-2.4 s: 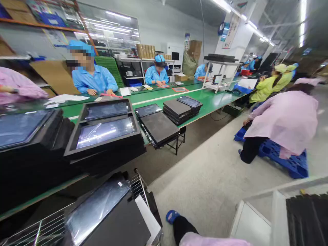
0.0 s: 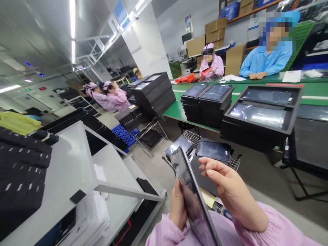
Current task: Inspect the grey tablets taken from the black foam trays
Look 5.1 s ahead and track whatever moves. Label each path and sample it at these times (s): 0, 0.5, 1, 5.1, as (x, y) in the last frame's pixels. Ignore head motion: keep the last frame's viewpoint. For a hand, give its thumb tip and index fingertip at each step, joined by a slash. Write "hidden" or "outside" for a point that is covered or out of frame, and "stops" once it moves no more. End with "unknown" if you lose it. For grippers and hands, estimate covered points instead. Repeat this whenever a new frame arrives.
left hand: (179, 177)/(188, 177) (173, 186)/(177, 188) (172, 191)/(174, 197) (233, 159)/(238, 162)
right hand: (205, 170)/(208, 174) (206, 176)/(207, 177) (214, 186)/(213, 184) unknown

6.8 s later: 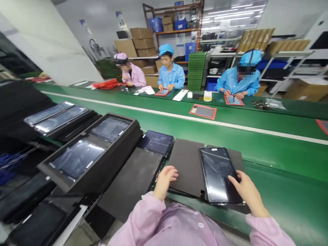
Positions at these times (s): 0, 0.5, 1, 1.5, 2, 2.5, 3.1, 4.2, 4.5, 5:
grey tablet: (156, 142) (159, 141) (165, 140) (173, 139) (188, 162) (186, 166) stops
clear plastic protective film: hidden hidden hidden (175, 134) (189, 160) (185, 164) (165, 147) (182, 188) (185, 164) (185, 165)
left hand: (174, 170)/(173, 168) (158, 144)/(158, 146) unknown
right hand: (231, 176)/(235, 173) (225, 171)/(235, 168) (226, 171)/(234, 170) (221, 157)/(226, 145) (196, 167)/(194, 170) (197, 179)/(201, 182) (211, 181)/(212, 185) (194, 179)/(197, 189) (221, 174)/(228, 170) (227, 172)/(234, 172)

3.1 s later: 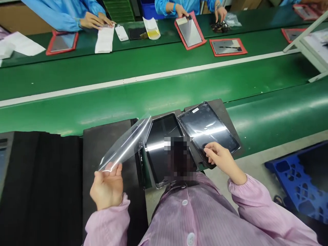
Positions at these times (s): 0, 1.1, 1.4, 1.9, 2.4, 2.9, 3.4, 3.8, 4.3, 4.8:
grey tablet: (168, 148) (168, 148) (170, 150) (169, 150) (183, 167) (183, 167) (172, 151) (172, 149) (169, 149) (175, 153)
grey tablet: (208, 131) (208, 131) (208, 136) (208, 136) (235, 123) (235, 131) (223, 130) (216, 130) (210, 130) (176, 147)
clear plastic protective film: (126, 146) (177, 175) (168, 149) (169, 152) (183, 167) (183, 167) (172, 151) (172, 149) (169, 149) hidden
left hand: (99, 166)/(102, 175) (158, 185)/(164, 184) (159, 149)/(160, 144) (153, 130)/(139, 126) (160, 127)/(142, 109) (217, 143)/(208, 142) (160, 138)/(150, 131) (159, 139)/(148, 131) (207, 165)/(208, 156) (141, 143)/(140, 141)
right hand: (205, 149)/(205, 150) (190, 168)/(198, 175) (209, 133)/(213, 124) (213, 128)/(218, 122) (244, 115)/(238, 111) (256, 98)/(258, 75) (228, 119)/(222, 113) (224, 119)/(216, 113) (218, 121)/(217, 121) (187, 132)/(188, 133)

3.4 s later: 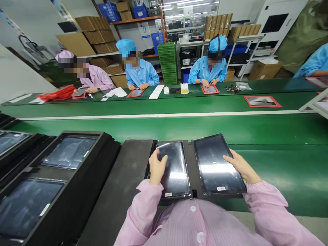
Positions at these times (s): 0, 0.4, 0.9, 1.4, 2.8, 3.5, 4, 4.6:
grey tablet: (173, 169) (174, 168) (171, 167) (176, 172) (200, 176) (194, 174) (191, 173) (191, 170)
grey tablet: (218, 165) (212, 162) (210, 164) (178, 169) (204, 167) (195, 170) (190, 168) (195, 170)
left hand: (168, 157)/(163, 151) (167, 158)/(162, 150) (203, 199)/(205, 188) (154, 158)/(154, 157) (183, 182)/(180, 165) (181, 186)/(179, 170) (178, 179)/(175, 168) unknown
right hand: (222, 155)/(220, 150) (218, 155)/(215, 149) (218, 157)/(218, 158) (188, 158)/(189, 160) unknown

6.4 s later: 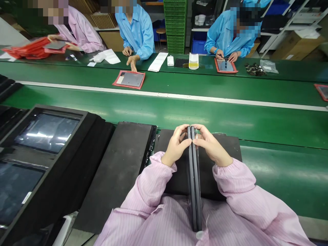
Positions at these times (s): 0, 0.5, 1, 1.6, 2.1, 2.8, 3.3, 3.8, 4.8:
grey tablet: (192, 178) (192, 176) (192, 174) (213, 225) (203, 172) (218, 215) (210, 204) (214, 240) (216, 192)
grey tablet: (197, 178) (196, 175) (197, 171) (216, 217) (209, 169) (221, 201) (215, 199) (220, 228) hidden
left hand: (192, 138)/(189, 126) (193, 142)/(189, 124) (188, 173)/(188, 141) (197, 177)/(200, 142) (196, 180)/(199, 162) (206, 196)/(210, 166) (199, 153)/(200, 137) (199, 170)/(200, 147) (220, 198)/(229, 193)
right hand: (192, 140)/(191, 128) (192, 142)/(190, 124) (206, 176)/(200, 151) (223, 174)/(203, 146) unknown

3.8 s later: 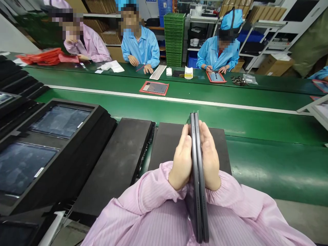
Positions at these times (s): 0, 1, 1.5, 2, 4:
grey tablet: (196, 178) (198, 149) (190, 136) (185, 145) (190, 140)
grey tablet: (202, 178) hidden hidden hidden (222, 151)
left hand: (187, 135)/(188, 123) (199, 146)/(208, 153) (185, 157)/(184, 148) (177, 160)/(175, 156) (172, 158)/(171, 153)

